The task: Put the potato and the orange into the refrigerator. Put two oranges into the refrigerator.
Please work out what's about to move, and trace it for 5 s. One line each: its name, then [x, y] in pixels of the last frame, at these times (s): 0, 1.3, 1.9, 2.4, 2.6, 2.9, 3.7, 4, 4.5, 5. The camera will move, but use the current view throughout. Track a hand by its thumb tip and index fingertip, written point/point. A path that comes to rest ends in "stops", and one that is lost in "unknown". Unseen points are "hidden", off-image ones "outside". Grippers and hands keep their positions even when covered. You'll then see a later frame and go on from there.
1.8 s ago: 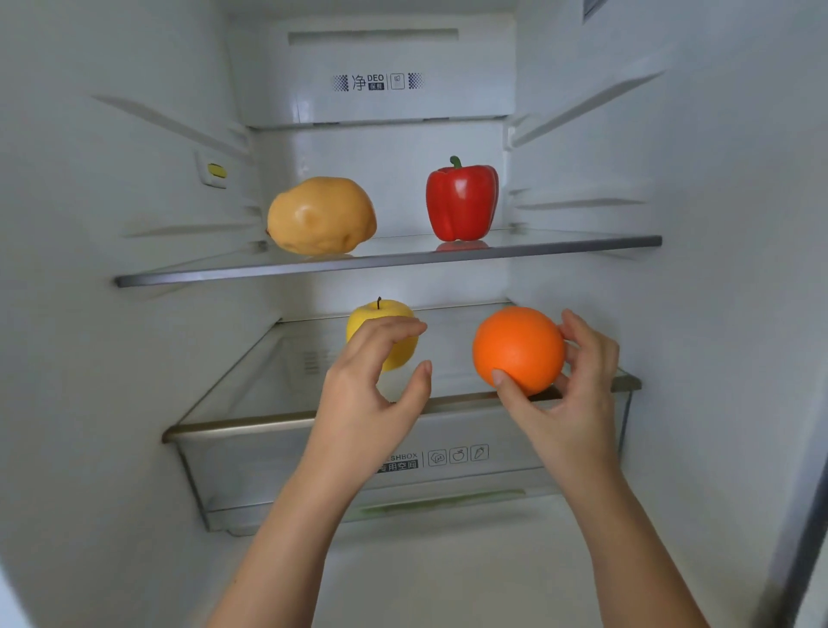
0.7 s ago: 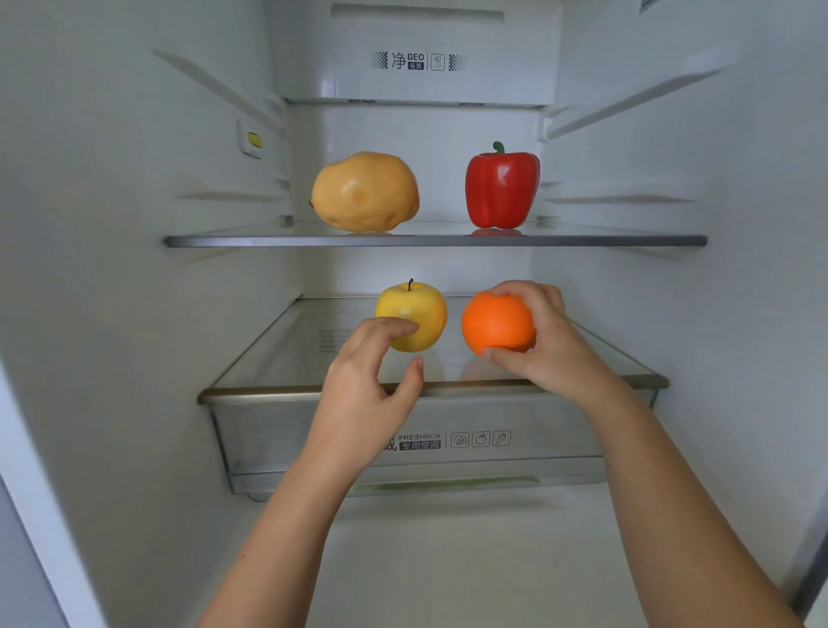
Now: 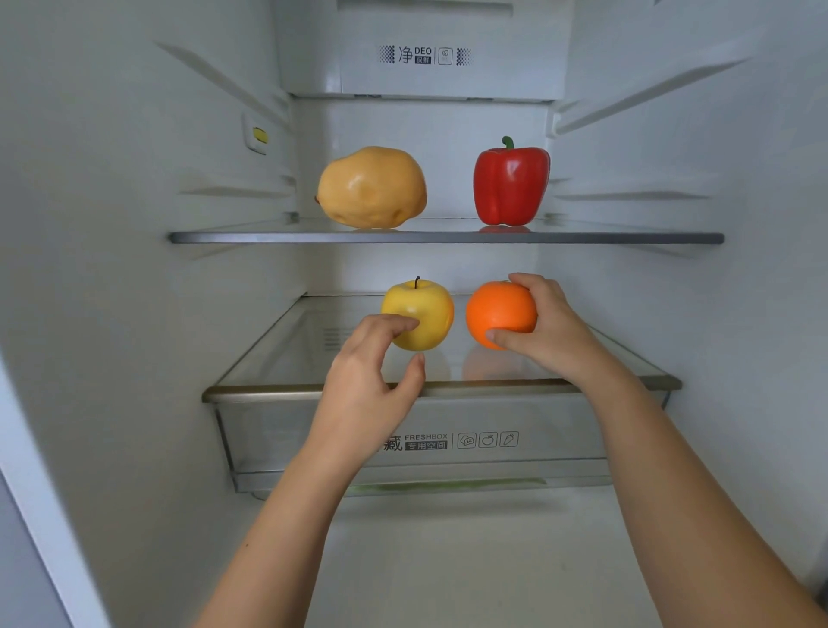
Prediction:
orange: [501, 315] [532, 388] hidden hidden hidden hidden hidden hidden hidden hidden
left hand: [419, 355]/[417, 324] outside unknown
right hand: [486, 331]/[507, 269] outside unknown

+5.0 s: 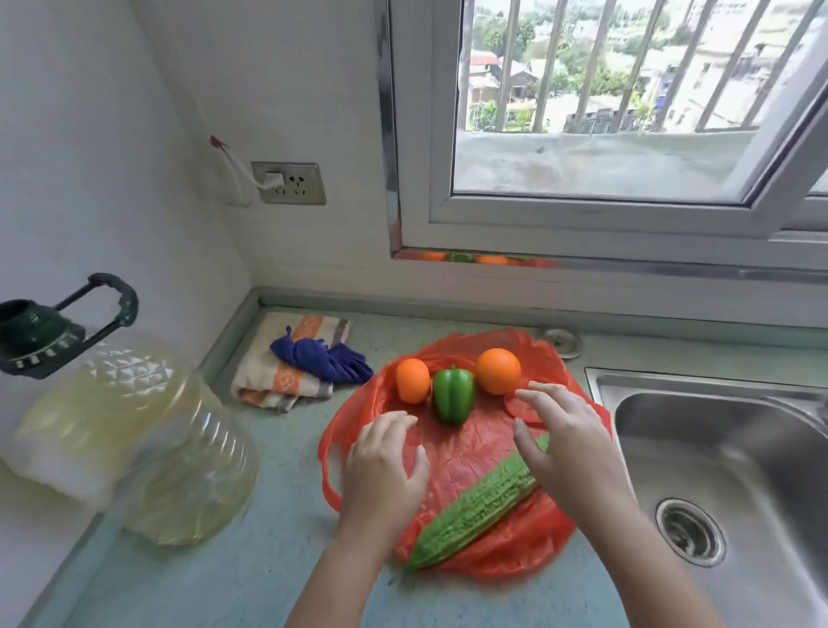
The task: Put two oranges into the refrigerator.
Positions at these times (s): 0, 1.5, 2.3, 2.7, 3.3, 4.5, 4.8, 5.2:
small orange: [411, 381] [428, 379] [416, 379] [437, 367] [705, 538] hidden hidden hidden
large orange: [497, 372] [498, 389] [502, 389] [527, 363] outside hidden hidden hidden
left hand: [420, 447]/[417, 426] [435, 381]/[437, 357] [430, 377]/[408, 361] [434, 365]/[427, 337] [768, 597]/[718, 483] unknown
right hand: [516, 426]/[517, 400] [490, 385]/[500, 359] [489, 387]/[507, 366] [534, 366]/[539, 339] outside unknown

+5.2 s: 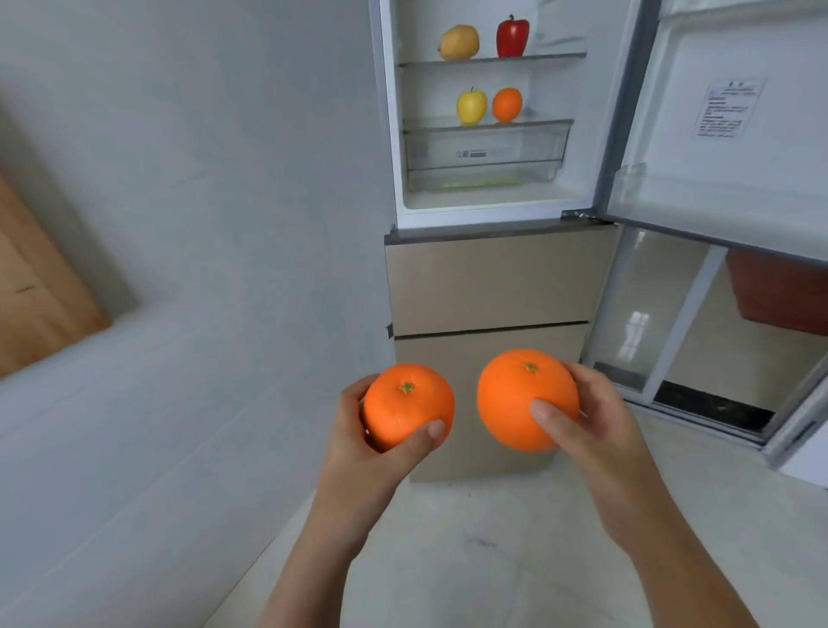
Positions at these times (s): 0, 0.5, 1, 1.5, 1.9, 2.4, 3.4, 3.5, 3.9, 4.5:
small orange: [408, 409] [505, 246] [514, 187] [474, 133] [459, 115] [453, 100] [445, 109] stops
large orange: [528, 400] [581, 246] [566, 184] [520, 131] [521, 119] [540, 95] [533, 102] stops
left hand: [439, 436]/[393, 375] [528, 251]/[493, 229] [530, 188]/[503, 177] [484, 135]/[469, 126] [473, 115]/[454, 104] [463, 100]/[447, 87] [454, 112]/[440, 92] [455, 113]/[438, 93] [447, 120]/[424, 94] [489, 163]/[486, 157]
right hand: [541, 418]/[543, 359] [590, 244]/[593, 224] [569, 180]/[574, 165] [516, 125]/[532, 116] [518, 112]/[533, 102] [538, 87]/[552, 83] [528, 99]/[540, 83] [528, 100]/[541, 83] [529, 97]/[548, 80] [517, 156]/[524, 145]

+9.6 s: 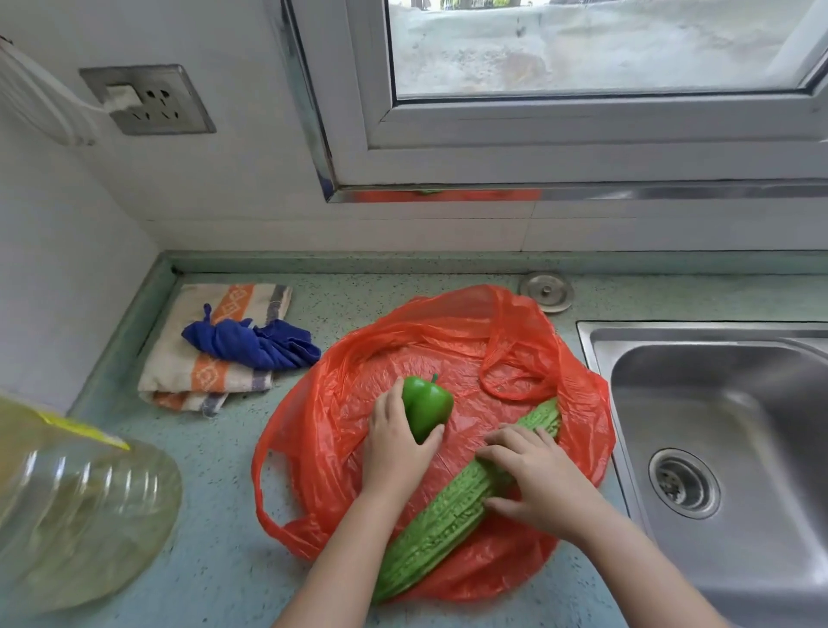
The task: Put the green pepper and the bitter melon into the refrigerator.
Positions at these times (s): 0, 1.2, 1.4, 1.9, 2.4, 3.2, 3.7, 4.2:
green bell pepper: [424, 407] [317, 419] [224, 487] outside hidden hidden hidden hidden
green bitter melon: [463, 502] [426, 450] [427, 436] outside hidden hidden hidden hidden
left hand: [442, 420]/[398, 371] [354, 446]/[262, 379] [276, 548]/[144, 433] outside/[220, 620] unknown
right hand: [479, 496]/[469, 438] [426, 480]/[423, 424] [409, 472]/[417, 412] outside/[571, 623] unknown

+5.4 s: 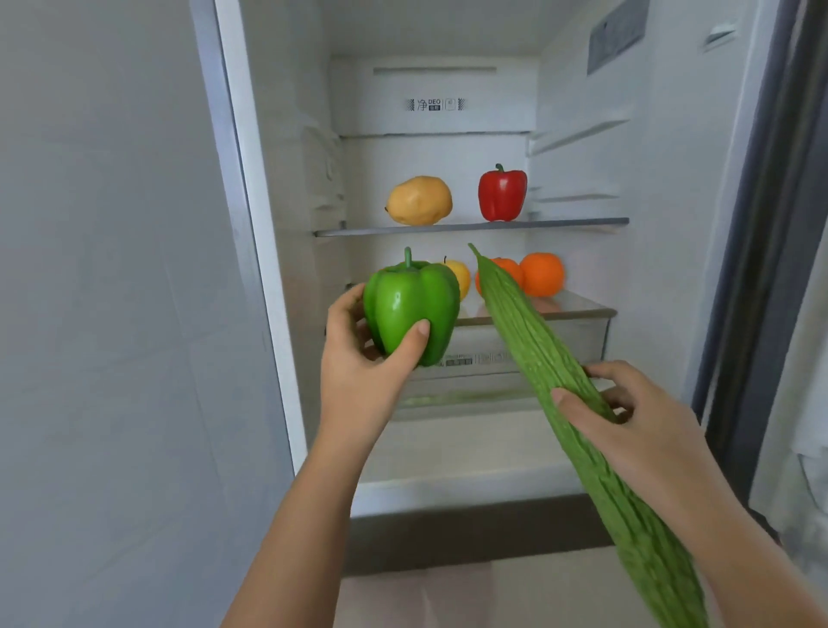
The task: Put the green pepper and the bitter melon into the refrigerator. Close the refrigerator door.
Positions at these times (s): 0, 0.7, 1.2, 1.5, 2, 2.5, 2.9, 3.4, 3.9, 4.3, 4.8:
green bell pepper: [411, 309] [376, 173] [358, 187] [361, 194] stops
green bitter melon: [589, 434] [550, 200] [496, 190] [487, 193] [501, 202] [499, 204] [507, 206] stops
left hand: [429, 327]/[382, 283] [391, 169]/[348, 143] [366, 183]/[331, 158] [366, 190]/[337, 164] [362, 192]/[342, 165] [367, 195]/[347, 165] [391, 186]/[356, 145] [416, 236]/[393, 206] [465, 328]/[459, 312] [534, 406]/[523, 383] outside
right hand: [552, 388]/[565, 370] [517, 177]/[531, 157] [480, 190]/[488, 168] [467, 194]/[480, 172] [474, 209]/[480, 181] [475, 206]/[479, 182] [468, 193]/[470, 172] [463, 225]/[469, 217] [503, 309]/[511, 296] [568, 390]/[576, 369] outside

